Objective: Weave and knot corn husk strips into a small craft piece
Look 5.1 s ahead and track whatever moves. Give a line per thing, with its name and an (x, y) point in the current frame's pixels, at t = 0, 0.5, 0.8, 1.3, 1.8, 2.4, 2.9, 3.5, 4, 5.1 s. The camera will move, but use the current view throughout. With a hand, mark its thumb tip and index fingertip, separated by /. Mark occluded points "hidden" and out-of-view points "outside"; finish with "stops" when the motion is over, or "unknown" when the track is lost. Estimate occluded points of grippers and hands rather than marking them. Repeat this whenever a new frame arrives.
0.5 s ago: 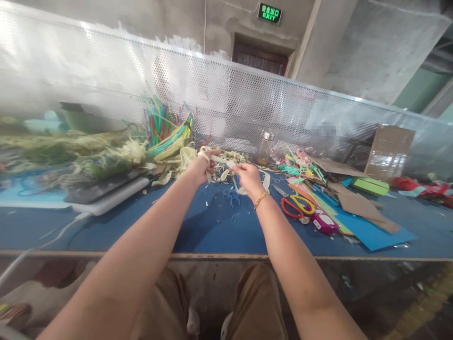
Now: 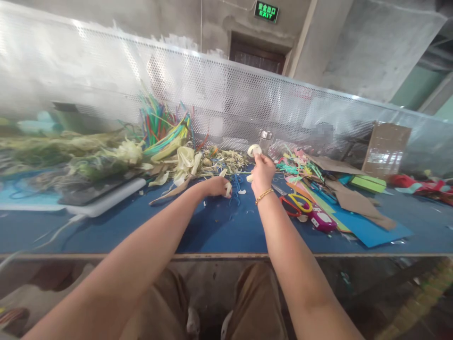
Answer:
pale corn husk strip: (253, 153) (222, 171) (221, 177) (224, 177) (228, 170) (230, 168) (226, 167) (227, 179) stops
left hand: (230, 197)/(231, 192) (217, 151)/(218, 152) (227, 174)/(233, 172) (228, 178)/(235, 169) (221, 171)/(225, 175) (233, 166)/(234, 172) (227, 155)/(227, 155) (235, 166)/(230, 167) (237, 168)/(229, 163) (235, 166)/(228, 168)
right hand: (258, 153)/(253, 154) (231, 172)/(229, 173) (229, 177)/(227, 180) (232, 176)/(230, 178) (238, 166)/(236, 168) (237, 165)/(240, 164) (238, 164)/(241, 166) (237, 166)/(240, 166) (232, 165)/(234, 166) (234, 163)/(233, 165)

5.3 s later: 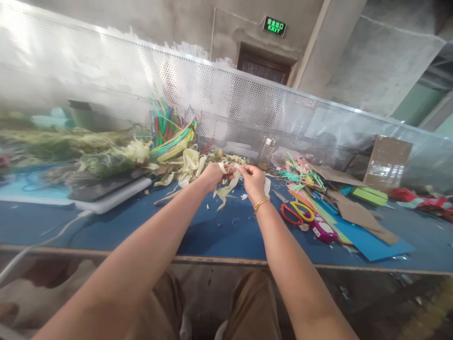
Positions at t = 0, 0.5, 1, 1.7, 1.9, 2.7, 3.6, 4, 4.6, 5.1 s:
left hand: (238, 169)/(233, 171) (238, 170)/(235, 172) (233, 173)/(237, 174) (236, 173)/(236, 174) (236, 174)/(236, 175) (234, 178)/(235, 180) (236, 175)/(236, 178) (235, 172)/(235, 174) (236, 173)/(236, 177) (231, 175)/(238, 178)

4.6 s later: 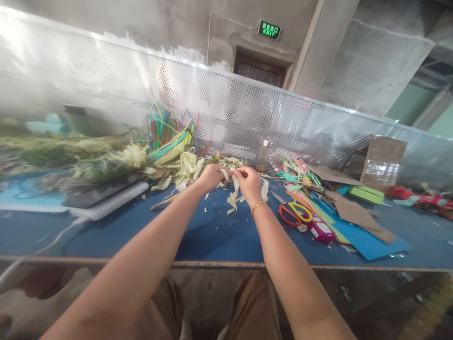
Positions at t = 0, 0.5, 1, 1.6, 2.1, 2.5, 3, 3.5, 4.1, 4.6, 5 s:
pale corn husk strip: (235, 184) (237, 185) (237, 186) (236, 189) (222, 191) (223, 190) (236, 176) (238, 187) (234, 186) (230, 186) (230, 185)
left hand: (234, 175)/(233, 179) (228, 178)/(235, 180) (230, 176)/(234, 181) (232, 178)/(233, 182) (203, 145)/(214, 151) (201, 143)/(212, 148) (216, 157)/(219, 152) (230, 178)/(235, 179) (231, 174)/(232, 176) (228, 168)/(226, 169) (233, 169)/(228, 169)
right hand: (235, 172)/(234, 174) (236, 171)/(235, 173) (236, 170)/(235, 173) (236, 171)/(234, 173) (218, 183)/(221, 186) (220, 182)/(221, 187) (244, 177)/(243, 182) (234, 175)/(234, 179) (233, 172)/(235, 175) stops

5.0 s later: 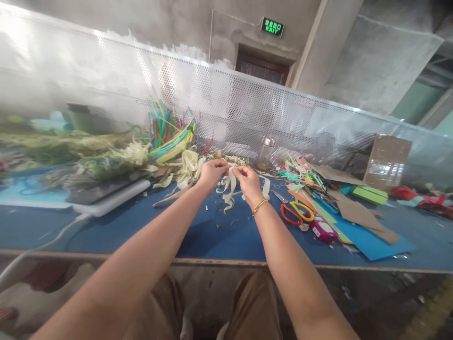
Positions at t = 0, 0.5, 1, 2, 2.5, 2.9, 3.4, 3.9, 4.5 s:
pale corn husk strip: (231, 183) (234, 184) (236, 184) (232, 185) (233, 183) (231, 183) (230, 184) (229, 185) (225, 176)
left hand: (234, 167)/(229, 167) (239, 171)/(235, 174) (237, 172)/(239, 176) (234, 169)/(229, 177) (233, 168)/(228, 177) (232, 170)/(227, 178) (232, 170)/(228, 178) (230, 168)/(226, 176) (225, 161)/(225, 169)
right hand: (234, 169)/(233, 172) (237, 168)/(236, 171) (236, 168)/(235, 171) (236, 168)/(235, 171) (238, 169)/(237, 169) (239, 170)/(238, 172) (240, 171)/(238, 173) (242, 170)/(242, 171) (249, 165)/(251, 164)

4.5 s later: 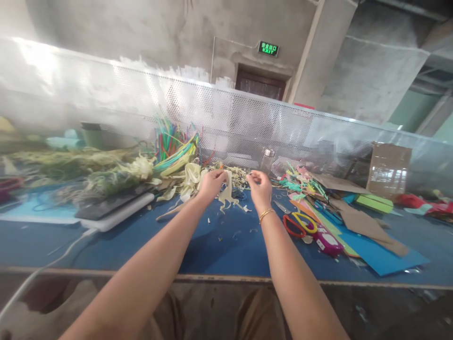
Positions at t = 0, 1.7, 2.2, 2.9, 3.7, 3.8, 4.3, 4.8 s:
pale corn husk strip: (227, 188) (235, 194) (227, 190) (226, 192) (224, 177) (224, 177) (224, 176) (218, 175)
left hand: (227, 173)/(227, 181) (237, 179)/(234, 178) (227, 174)/(228, 173) (234, 180)/(230, 187) (216, 167)/(216, 173) (215, 167)/(215, 173) (213, 167)/(213, 172) (204, 164)/(204, 169)
right hand: (250, 177)/(252, 175) (238, 180)/(240, 184) (241, 181)/(245, 178) (236, 183)/(239, 181) (235, 183)/(235, 185) (235, 184)/(235, 185) (238, 182)/(238, 188) (236, 189)/(237, 188)

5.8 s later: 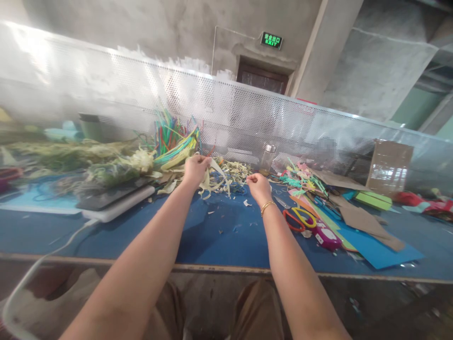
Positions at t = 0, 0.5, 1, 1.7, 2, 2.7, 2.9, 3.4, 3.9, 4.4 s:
pale corn husk strip: (217, 170) (231, 191) (230, 190) (229, 191) (230, 191) (232, 191) (231, 191) (232, 192) (231, 192) (234, 171)
left hand: (210, 160)/(209, 165) (235, 179)/(231, 182) (234, 179)/(233, 181) (234, 179)/(232, 181) (233, 178)/(230, 180) (234, 180)/(232, 180) (234, 180)/(232, 180) (234, 181)/(232, 182) (234, 182)/(232, 183) (217, 168)/(214, 170)
right hand: (247, 181)/(246, 181) (236, 181)/(235, 181) (236, 180)/(237, 180) (236, 180)/(236, 181) (238, 179)/(238, 181) (237, 180)/(237, 182) (236, 180)/(237, 182) (235, 181)/(235, 182) (235, 181)/(234, 183) (270, 170)/(269, 171)

